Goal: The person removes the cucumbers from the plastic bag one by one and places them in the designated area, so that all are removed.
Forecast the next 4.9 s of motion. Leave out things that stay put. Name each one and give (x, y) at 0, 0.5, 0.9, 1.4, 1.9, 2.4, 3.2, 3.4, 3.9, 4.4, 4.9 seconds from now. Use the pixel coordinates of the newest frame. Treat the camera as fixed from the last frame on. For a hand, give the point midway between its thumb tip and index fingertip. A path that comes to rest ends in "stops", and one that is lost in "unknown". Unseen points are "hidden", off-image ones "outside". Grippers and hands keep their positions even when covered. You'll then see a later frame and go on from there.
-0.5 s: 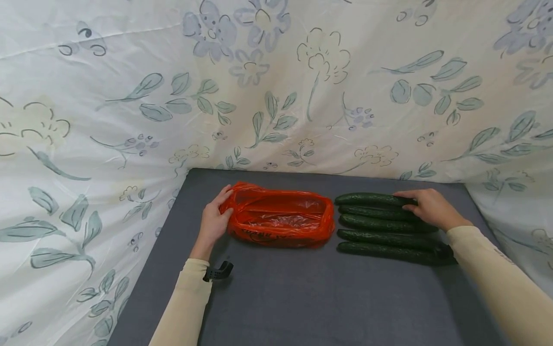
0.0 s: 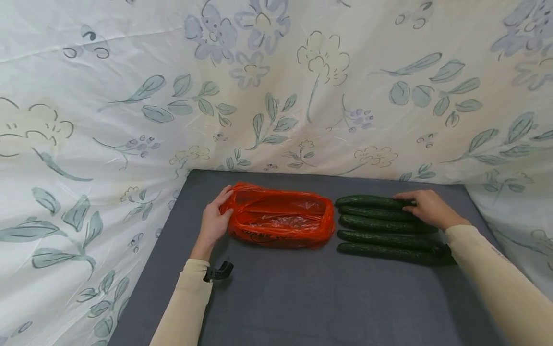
dark green cucumber: hidden hidden hidden hidden hidden hidden hidden hidden hidden (296, 240) (287, 232)
right hand: (402, 203) (399, 200) (384, 193) (341, 190) (316, 195) (301, 205) (293, 226) (293, 229) (296, 237) (297, 245) (295, 230)

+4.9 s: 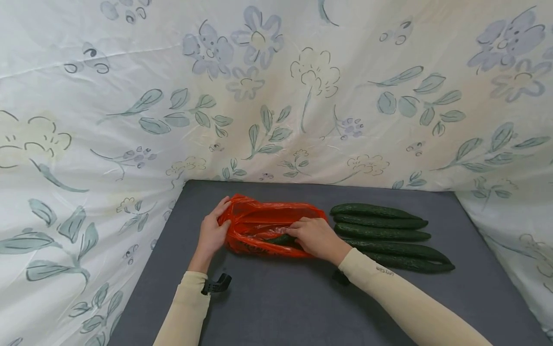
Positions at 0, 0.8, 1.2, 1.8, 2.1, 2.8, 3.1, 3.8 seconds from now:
dark green cucumber: (283, 239) (286, 224) (287, 217) (305, 215) (320, 219) (362, 242) (371, 252) (382, 268)
right hand: (291, 238) (299, 223) (307, 215) (331, 214) (350, 220) (393, 244) (402, 254) (415, 273)

